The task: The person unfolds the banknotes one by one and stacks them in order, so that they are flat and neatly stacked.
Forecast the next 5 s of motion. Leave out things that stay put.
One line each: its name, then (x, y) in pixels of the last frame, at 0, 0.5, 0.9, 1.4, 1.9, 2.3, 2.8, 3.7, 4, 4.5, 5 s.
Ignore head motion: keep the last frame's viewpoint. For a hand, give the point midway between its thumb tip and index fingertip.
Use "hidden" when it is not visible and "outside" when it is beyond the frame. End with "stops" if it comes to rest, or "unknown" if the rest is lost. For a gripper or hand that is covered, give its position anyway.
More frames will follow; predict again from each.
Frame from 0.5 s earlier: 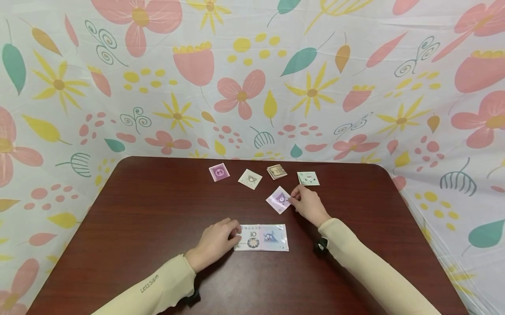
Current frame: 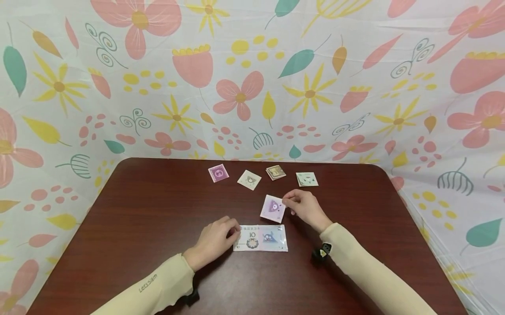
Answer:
light purple 5 banknote: (273, 208) (266, 221) (262, 230) (264, 234) (256, 215) (254, 212) (255, 212) (258, 219) (258, 226) (260, 223) (260, 219)
left hand: (246, 233) (251, 222) (258, 219) (260, 230) (253, 218) (251, 216) (253, 216) (251, 215) (251, 210) (249, 216) (246, 215)
right hand: (291, 201) (280, 209) (272, 216) (268, 219) (276, 205) (274, 207) (274, 207) (278, 213) (278, 219) (287, 215) (292, 213)

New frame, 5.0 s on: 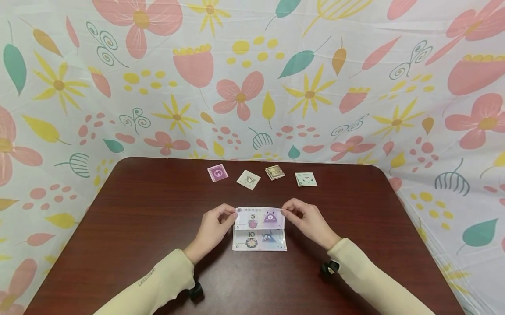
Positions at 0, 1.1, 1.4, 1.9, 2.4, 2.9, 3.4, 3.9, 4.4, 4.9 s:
light purple 5 banknote: (260, 219) (260, 235) stops
left hand: (245, 215) (246, 231) (246, 233) (247, 234) stops
right hand: (291, 213) (288, 230) (287, 231) (286, 232) (287, 232) (306, 199) (321, 176) (319, 177) (320, 180) (321, 181)

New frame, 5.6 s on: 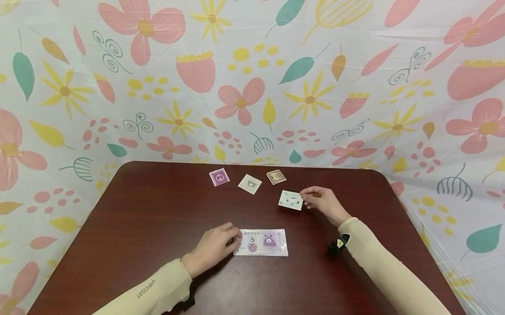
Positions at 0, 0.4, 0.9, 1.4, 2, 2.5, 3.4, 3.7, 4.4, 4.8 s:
pale green 2 banknote: (290, 199) (281, 207) (268, 220) (266, 224) (262, 220) (260, 219) stops
left hand: (248, 241) (252, 237) (262, 226) (263, 226) (260, 217) (258, 215) (256, 214) (256, 217) (252, 216) (243, 214)
right hand: (309, 194) (299, 202) (286, 214) (281, 220) (279, 217) (279, 217) (276, 209) (281, 206) (279, 215) (288, 215)

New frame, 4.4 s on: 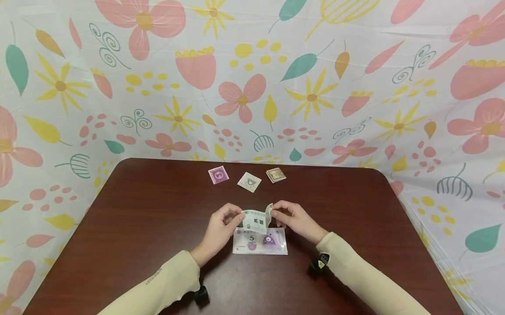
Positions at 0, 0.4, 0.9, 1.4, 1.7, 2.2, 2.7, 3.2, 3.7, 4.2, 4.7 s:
pale green 2 banknote: (259, 220) (259, 217) (259, 222) (259, 238) stops
cream 1 banknote: (249, 182) (249, 182) (249, 182) (249, 182) (249, 182) (249, 182) (249, 182) (249, 182) (248, 182) (251, 184) (257, 190)
left hand: (252, 215) (243, 213) (246, 222) (246, 237) (246, 238) stops
right hand: (279, 214) (288, 214) (288, 221) (287, 238) (286, 239) (286, 240) (280, 217) (269, 188) (257, 176) (259, 180) (267, 185)

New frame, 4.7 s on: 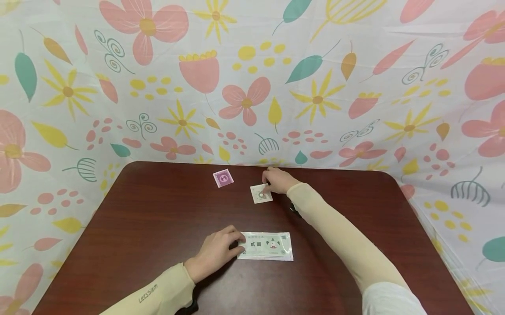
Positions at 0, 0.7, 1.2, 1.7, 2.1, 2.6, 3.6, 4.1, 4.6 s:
cream 1 banknote: (261, 193) (264, 197) (268, 202) (263, 219) (260, 226) (260, 227) (263, 231) (264, 228) (268, 223)
left hand: (252, 245) (253, 246) (253, 243) (254, 225) (260, 218) (261, 220) (266, 219) (262, 215) (256, 217)
right hand: (272, 189) (279, 192) (287, 199) (282, 216) (280, 222) (279, 223) (275, 223) (281, 220) (293, 214)

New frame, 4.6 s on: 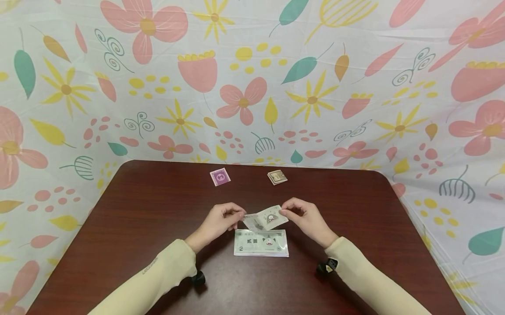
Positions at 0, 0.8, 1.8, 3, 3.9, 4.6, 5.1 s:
cream 1 banknote: (264, 220) (261, 221) (260, 241) stops
left hand: (253, 215) (247, 216) (249, 236) (246, 230) (218, 176) stops
right hand: (288, 211) (291, 217) (286, 241) stops

